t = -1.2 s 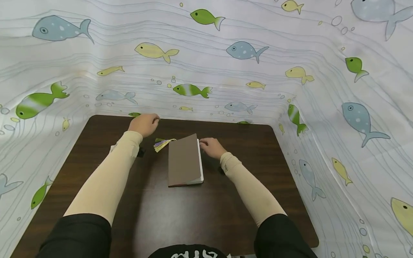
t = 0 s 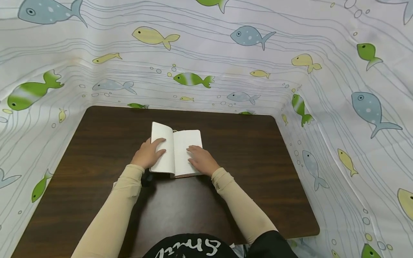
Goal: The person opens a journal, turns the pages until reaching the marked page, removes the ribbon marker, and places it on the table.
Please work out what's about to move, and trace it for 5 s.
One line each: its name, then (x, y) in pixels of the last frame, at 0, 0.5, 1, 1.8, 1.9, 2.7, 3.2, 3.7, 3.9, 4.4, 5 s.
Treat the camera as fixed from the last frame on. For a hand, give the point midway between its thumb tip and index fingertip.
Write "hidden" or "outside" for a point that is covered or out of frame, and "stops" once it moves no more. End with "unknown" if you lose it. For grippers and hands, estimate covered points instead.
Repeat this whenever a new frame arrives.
left hand: (161, 145) (155, 147) (155, 146) (157, 146) (157, 146) (152, 139) (151, 143) (155, 146) (157, 147) (156, 150) (155, 151)
right hand: (183, 155) (193, 162) (194, 163) (192, 156) (192, 153) (164, 166) (169, 167) (189, 162) (192, 162) unknown

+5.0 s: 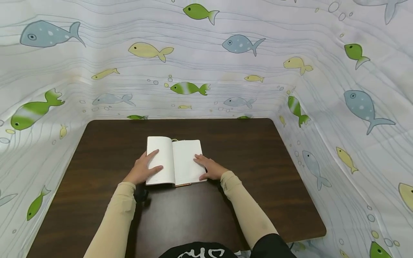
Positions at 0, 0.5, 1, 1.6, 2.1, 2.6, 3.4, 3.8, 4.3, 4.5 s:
left hand: (155, 159) (155, 159) (157, 158) (156, 156) (147, 151) (150, 154) (151, 157) unknown
right hand: (192, 170) (192, 170) (194, 159) (182, 163) (167, 177) (170, 176) (193, 168) stops

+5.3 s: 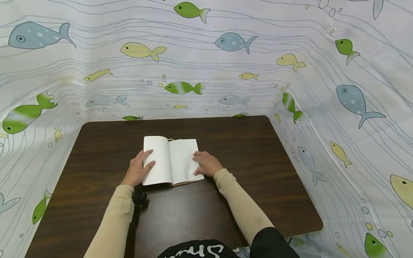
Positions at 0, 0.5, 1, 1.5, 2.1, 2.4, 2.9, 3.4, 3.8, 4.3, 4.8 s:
pale green bookmark with yellow tassel: hidden hidden hidden (176, 155) (181, 159) (181, 160) (181, 158) (182, 159) (197, 155) (221, 150) (230, 150)
right hand: (189, 167) (186, 159) (183, 148) (160, 170) (179, 168) (184, 163) (180, 161) (183, 157) (198, 153) (222, 149) (232, 148)

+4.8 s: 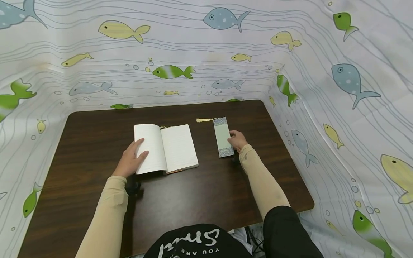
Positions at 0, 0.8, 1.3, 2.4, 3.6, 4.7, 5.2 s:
pale green bookmark with yellow tassel: (223, 137) (249, 131) stops
right hand: (225, 135) (254, 131) (254, 133) (181, 152) (168, 150) (169, 155) (181, 155)

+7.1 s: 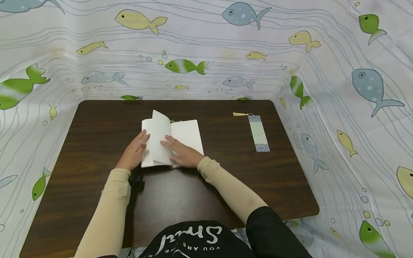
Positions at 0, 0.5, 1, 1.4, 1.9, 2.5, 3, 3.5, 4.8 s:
left hand: (144, 138) (149, 139) (151, 144) stops
right hand: (161, 150) (158, 154) (175, 152) (189, 152) (189, 149) (186, 134) (169, 142) (160, 156) unknown

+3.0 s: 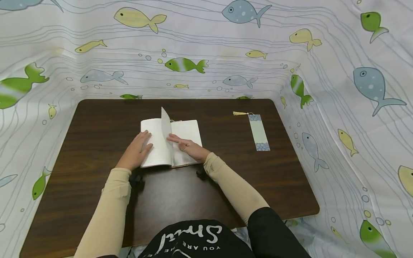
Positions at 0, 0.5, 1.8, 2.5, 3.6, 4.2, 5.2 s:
right hand: (168, 141) (159, 155) unknown

